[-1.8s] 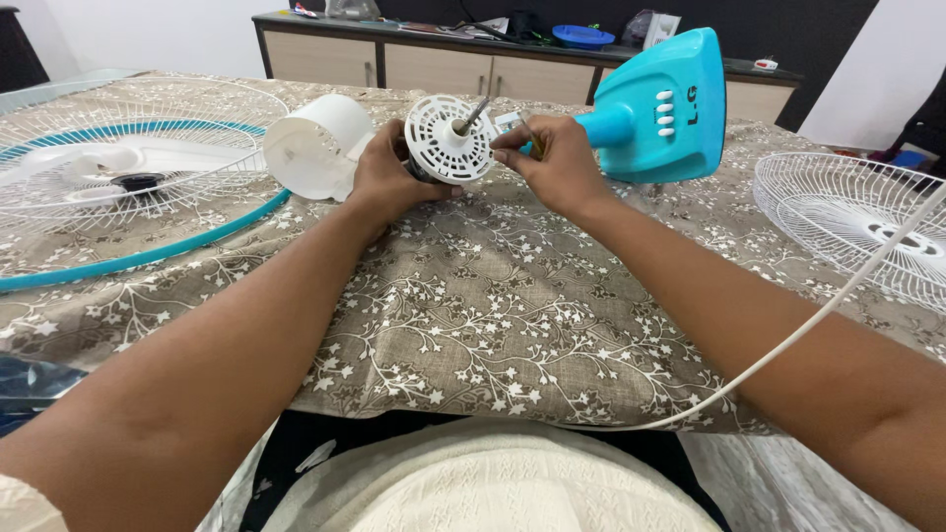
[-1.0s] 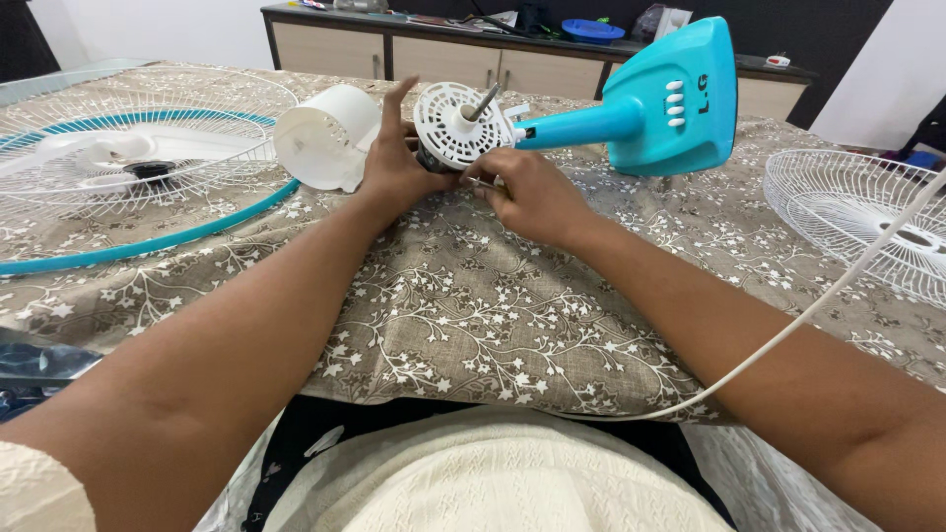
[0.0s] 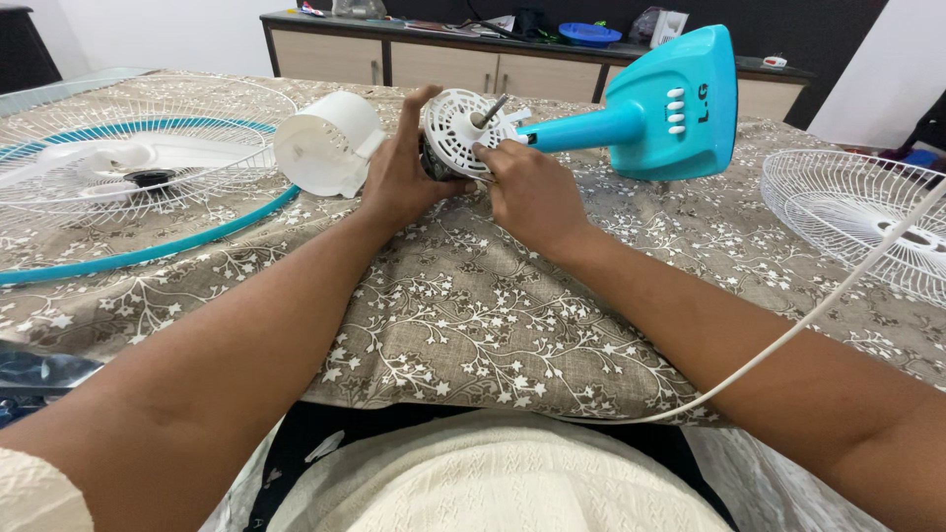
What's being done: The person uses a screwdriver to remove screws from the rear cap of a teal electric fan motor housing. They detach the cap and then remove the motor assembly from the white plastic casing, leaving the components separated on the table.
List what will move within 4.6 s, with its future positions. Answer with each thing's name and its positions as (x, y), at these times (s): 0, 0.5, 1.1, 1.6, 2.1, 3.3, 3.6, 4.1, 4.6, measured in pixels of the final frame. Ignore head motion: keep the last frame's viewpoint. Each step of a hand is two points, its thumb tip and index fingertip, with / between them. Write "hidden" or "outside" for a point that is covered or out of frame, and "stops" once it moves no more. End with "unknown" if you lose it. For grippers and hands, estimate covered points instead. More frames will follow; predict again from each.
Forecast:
teal table fan body with motor: (594, 129) (596, 128) (645, 122) (598, 128) (597, 137) (599, 137) (599, 137) (614, 138) (580, 143)
white round vented motor cap: (466, 133) (465, 134) (471, 140) (471, 134) (458, 126) (456, 125) (457, 126) (451, 109) (449, 106)
small yellow-handled screwdriver: hidden hidden (578, 69) (505, 169) (513, 165) hidden hidden (542, 120) (507, 149)
left hand: (472, 190)/(433, 89) (471, 191)/(441, 94) (471, 193)/(445, 95) (469, 188)/(433, 93) (463, 176)/(430, 113) (461, 141)/(438, 106) (478, 193)/(442, 104) (463, 160)/(436, 115) (470, 160)/(406, 70)
right hand: (499, 182)/(477, 147) (503, 179)/(481, 151) (508, 82)/(516, 75) (481, 194)/(476, 185) (490, 166)/(491, 144) (492, 162)/(476, 147) (493, 160)/(479, 148) (513, 130)/(507, 105) (492, 149)/(477, 100)

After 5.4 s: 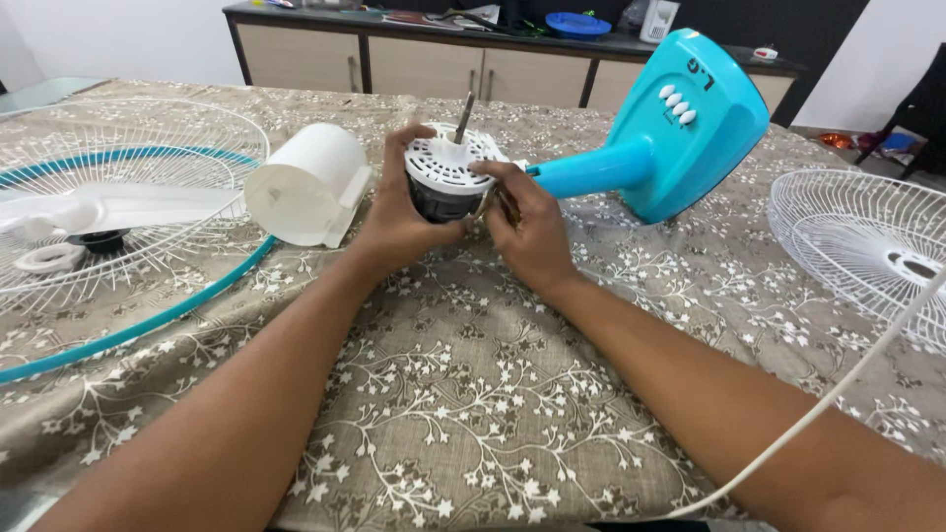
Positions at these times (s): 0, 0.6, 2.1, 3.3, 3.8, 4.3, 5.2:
teal table fan body with motor: (599, 170) (594, 154) (611, 100) stops
white round vented motor cap: (451, 160) (454, 147) (444, 98) (443, 93) stops
small yellow-handled screwdriver: (510, 211) (516, 200) (532, 59) (521, 99) hidden hidden hidden
left hand: (469, 222)/(433, 131) (473, 185)/(441, 119) (472, 131)/(422, 64) (473, 130)/(425, 59) (474, 124)/(421, 46) (472, 122)/(424, 51) (469, 122)/(421, 54)
right hand: (495, 205)/(479, 167) (492, 192)/(470, 162) (478, 87)/(476, 79) (479, 104)/(479, 96) (476, 100)/(474, 85) (472, 96)/(474, 84) (456, 103)/(452, 88)

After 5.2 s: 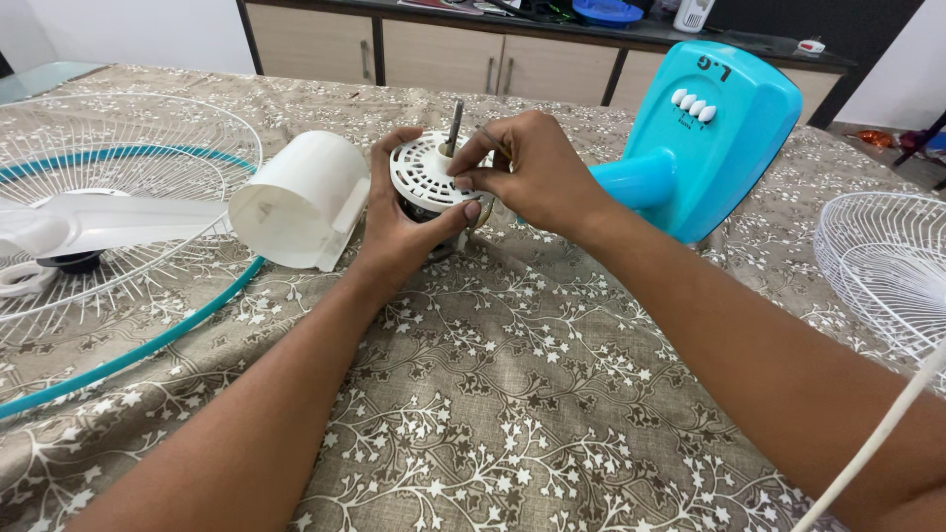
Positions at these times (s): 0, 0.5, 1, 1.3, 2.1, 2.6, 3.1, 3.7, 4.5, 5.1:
teal table fan body with motor: (624, 182) (625, 182) (623, 182) (618, 184) (620, 183) (625, 182) (642, 172) (634, 176) (618, 186) (618, 181)
small yellow-handled screwdriver: hidden hidden hidden hidden (501, 171) (494, 149) (506, 143) (506, 155) (471, 171) (506, 149)
right hand: (458, 184)/(453, 168) (463, 185)/(451, 171) (464, 178)/(449, 166) (460, 183)/(449, 165) (464, 189)/(456, 174) (457, 188)/(455, 176) (483, 187)/(476, 154) (466, 191)/(461, 167) (464, 182)/(456, 176) (465, 177)/(466, 166)

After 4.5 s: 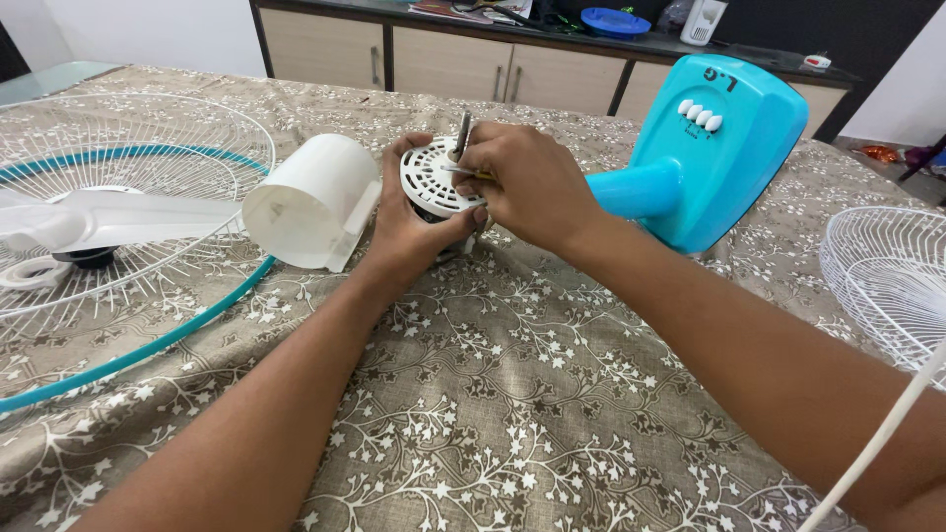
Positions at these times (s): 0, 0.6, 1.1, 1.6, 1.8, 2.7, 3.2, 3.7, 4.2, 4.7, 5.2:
teal table fan body with motor: (624, 192) (624, 188) (628, 188) (646, 170) (635, 177) (632, 177) (638, 172) (642, 173) (641, 177) stops
small yellow-handled screwdriver: (479, 176) (513, 155) (511, 160) (514, 138) (507, 145) (501, 146) (504, 143) (505, 145) (510, 141) (510, 141) (499, 148)
right hand: (472, 187)/(464, 181) (473, 182)/(474, 171) (468, 185)/(471, 175) (474, 172)/(475, 155) (475, 176)/(476, 161) (467, 177)/(470, 160) (471, 172)/(471, 157) (471, 170)/(472, 155) (472, 176)/(468, 165) (472, 183)/(466, 164) (472, 185)/(459, 169)

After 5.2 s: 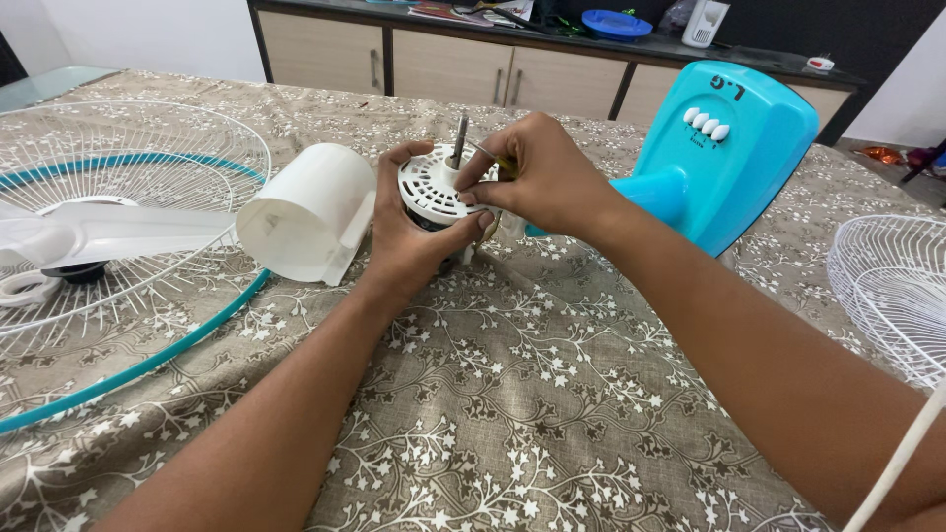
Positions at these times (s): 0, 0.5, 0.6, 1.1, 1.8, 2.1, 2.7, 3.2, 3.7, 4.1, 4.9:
teal table fan body with motor: (641, 195) (642, 194) (641, 194) (641, 193) (652, 183) (653, 183) (661, 172) (650, 168) (630, 191) (627, 197) (568, 186)
white round vented motor cap: (446, 182) (446, 182) (445, 182) (448, 181) (448, 177) (449, 176) (451, 187) (447, 174) (448, 174) (469, 164) (444, 161)
small yellow-handled screwdriver: (501, 161) (513, 146) (516, 146) (512, 149) (518, 139) (509, 145) (498, 147) (489, 140) (534, 146) (564, 172) (624, 222)
left hand: (484, 219)/(430, 147) (484, 220)/(429, 147) (484, 219)/(429, 147) (487, 218)/(431, 150) (483, 213)/(423, 142) (485, 214)/(422, 140) (504, 218)/(420, 151) (494, 212)/(414, 146) (486, 214)/(425, 143) (469, 196)/(422, 150) (473, 183)/(412, 163)
right hand: (473, 199)/(460, 182) (467, 188)/(465, 173) (469, 186)/(467, 171) (470, 191)/(464, 174) (474, 179)/(471, 157) (475, 177)/(464, 151) (482, 173)/(462, 164) (483, 165)/(454, 149) (527, 144)/(516, 136) (525, 173)/(518, 167) (601, 240)/(600, 229)

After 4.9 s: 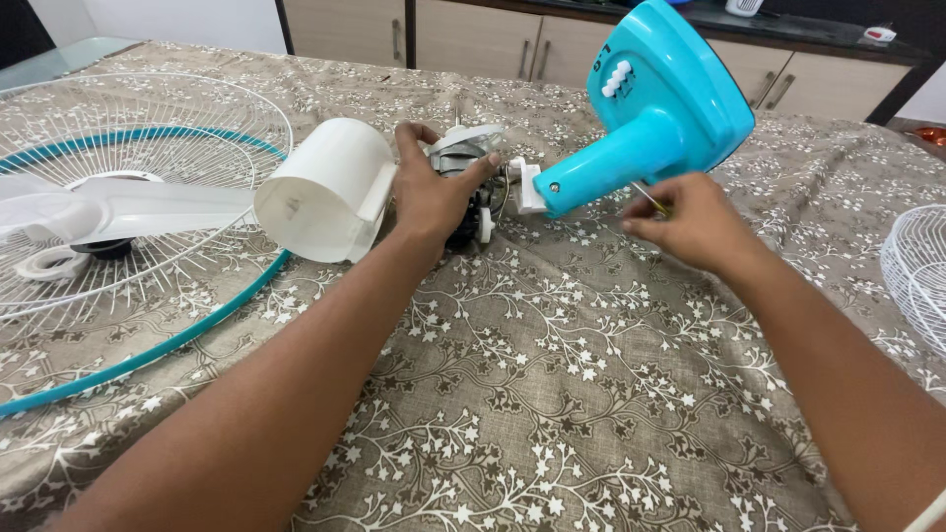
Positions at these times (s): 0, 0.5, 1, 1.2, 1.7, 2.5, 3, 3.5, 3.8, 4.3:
teal table fan body with motor: (599, 167) (623, 213) (616, 216) (609, 225) (620, 224) (692, 189) stops
white round vented motor cap: (466, 137) (509, 146) (495, 155) (496, 158) (503, 154) (500, 169) stops
small yellow-handled screwdriver: (658, 207) (647, 150) (568, 143) (558, 150) (578, 144) (578, 166) stops
left hand: (496, 162)/(432, 139) (528, 216)/(465, 135) (525, 225)/(430, 89) (529, 232)/(434, 87) (525, 234)/(428, 96) (530, 238)/(444, 103) (531, 237)/(447, 105) (528, 241)/(449, 103) (528, 241)/(447, 104) (528, 243)/(465, 112)
right hand: (631, 225)/(631, 214) (579, 184)/(595, 109) (520, 201)/(515, 143) (515, 217)/(511, 139) (526, 215)/(512, 133) (522, 228)/(513, 149) (523, 233)/(508, 152) (526, 228)/(512, 150) (527, 235)/(503, 149) (524, 235)/(509, 151)

